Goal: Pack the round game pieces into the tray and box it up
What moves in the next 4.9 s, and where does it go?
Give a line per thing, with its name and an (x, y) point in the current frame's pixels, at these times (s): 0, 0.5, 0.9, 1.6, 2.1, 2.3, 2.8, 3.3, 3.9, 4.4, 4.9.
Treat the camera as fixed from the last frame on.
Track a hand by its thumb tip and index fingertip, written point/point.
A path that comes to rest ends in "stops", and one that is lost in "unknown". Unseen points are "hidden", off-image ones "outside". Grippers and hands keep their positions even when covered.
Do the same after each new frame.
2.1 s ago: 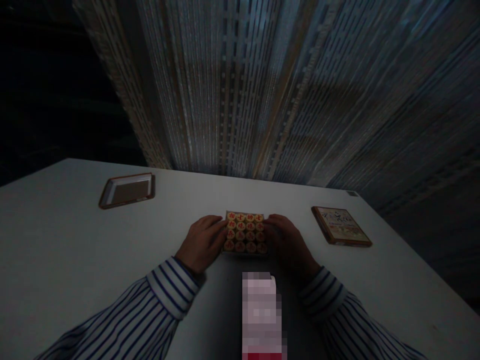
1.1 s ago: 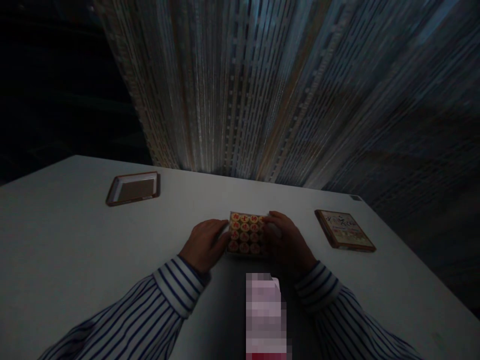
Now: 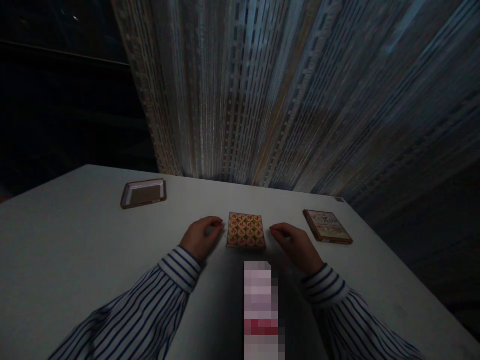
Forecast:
square printed cardboard box lid: (144, 193) (144, 193) (144, 193) (144, 193) (144, 193) (145, 193) (146, 193) (145, 188) (151, 194) (174, 196) (201, 196)
left hand: (222, 227)/(223, 223) (195, 226)/(197, 229) (163, 223)/(167, 225) (119, 210)/(124, 209) (112, 200)/(116, 199) (112, 200)/(117, 199) (116, 199)/(118, 197) unknown
right hand: (273, 232)/(269, 232) (253, 212)/(250, 215) (226, 203)/(225, 207) (182, 199)/(180, 205) (170, 193)/(168, 198) (164, 193)/(168, 198) (161, 195)/(165, 199) (164, 192)/(163, 197) (172, 194)/(170, 199) (195, 198)/(193, 199) (222, 200)/(219, 201)

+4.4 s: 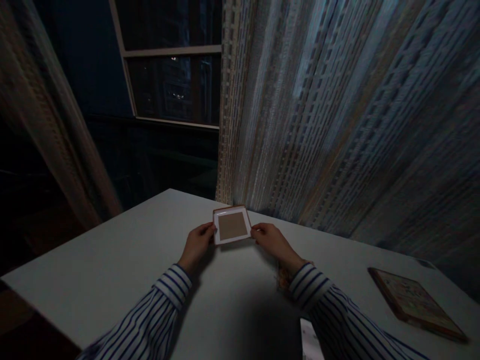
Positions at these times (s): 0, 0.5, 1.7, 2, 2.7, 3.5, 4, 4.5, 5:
square printed cardboard box lid: (232, 225) (257, 229) (285, 242) (285, 244) (281, 246) (282, 241) (279, 239) (280, 241) (281, 244)
left hand: (217, 226)/(218, 224) (241, 228)/(241, 225) (269, 241)/(265, 234) (267, 242)/(263, 236) (264, 236)/(258, 231) (263, 236)/(263, 237) (259, 233)/(262, 237) (259, 233)/(262, 235) (261, 235)/(263, 240)
right hand: (252, 231)/(249, 231) (278, 238)/(272, 238) (308, 252)/(298, 251) (308, 253)/(299, 253) (306, 255)/(297, 249) (309, 252)/(301, 242) stops

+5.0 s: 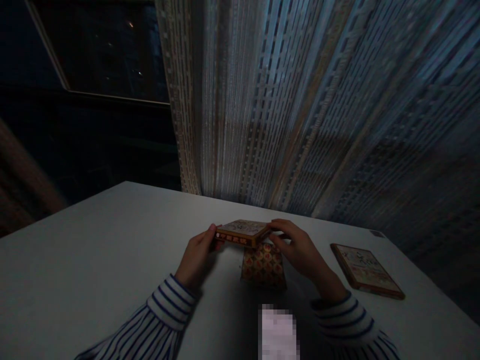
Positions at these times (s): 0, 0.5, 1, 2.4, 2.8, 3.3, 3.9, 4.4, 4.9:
square printed cardboard box lid: (242, 232) (245, 232) (246, 233) (249, 242) (251, 250) (248, 247) (255, 226) (249, 227) (247, 231)
left hand: (217, 224)/(225, 230) (222, 228)/(227, 229) (224, 232)/(227, 228) (224, 233)/(226, 228) (226, 234)/(229, 230) (223, 230)/(223, 225) (238, 245)/(231, 230) (229, 237)/(225, 230) (223, 233)/(220, 226)
right hand: (273, 236)/(266, 225) (274, 235)/(266, 224) (280, 232)/(268, 222) (271, 234)/(266, 228) (269, 236)/(265, 231) (267, 236)/(264, 231) (276, 226)/(274, 222) (267, 235)/(271, 219) (271, 231)/(271, 220)

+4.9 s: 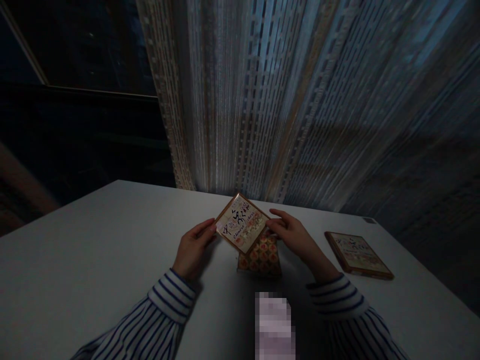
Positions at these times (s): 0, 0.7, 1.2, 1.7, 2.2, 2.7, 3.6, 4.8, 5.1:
square printed cardboard box lid: (241, 223) (240, 234) (246, 216) (245, 217) (253, 225) (260, 236) (262, 244) stops
left hand: (217, 226)/(216, 220) (215, 224)/(213, 218) (229, 236)/(220, 217) (231, 242)/(225, 217) (235, 247)/(233, 224) (242, 257)/(242, 236) (245, 261)/(246, 243) stops
right hand: (266, 222)/(266, 211) (261, 232)/(256, 222) (267, 221)/(264, 214) (266, 223)/(262, 216) (272, 256)/(270, 227) (279, 264)/(275, 240) (280, 271)/(276, 247) stops

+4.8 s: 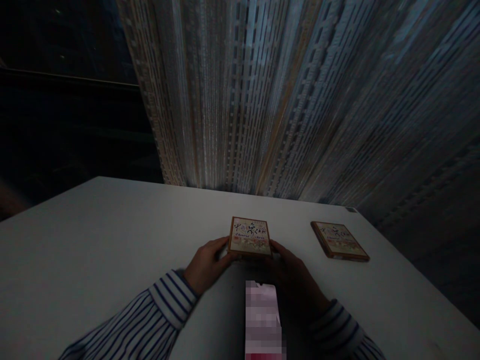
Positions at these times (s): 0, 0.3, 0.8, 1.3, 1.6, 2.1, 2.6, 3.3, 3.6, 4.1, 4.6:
right hand: (268, 260)/(265, 239) (267, 258)/(264, 239) (267, 261)/(262, 242) (267, 262)/(262, 245) (267, 264)/(260, 246) (267, 266)/(259, 248) (268, 260)/(259, 249) (267, 262)/(261, 254) (267, 262)/(262, 254) (267, 262)/(262, 257) (262, 250)/(259, 232)

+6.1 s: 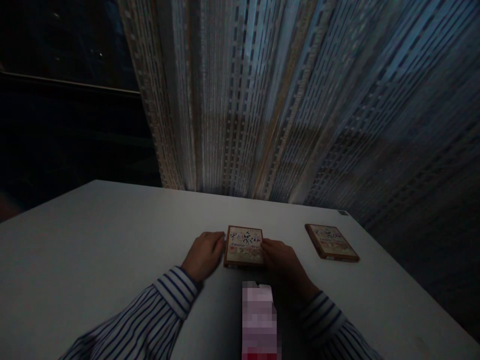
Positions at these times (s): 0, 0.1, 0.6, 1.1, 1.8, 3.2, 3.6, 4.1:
right hand: (263, 252)/(257, 246) (263, 252)/(257, 247) (263, 252)/(258, 248) (263, 252)/(258, 248) (264, 252)/(259, 247) (263, 252)/(258, 248) (266, 251)/(260, 248) (272, 247)/(266, 241)

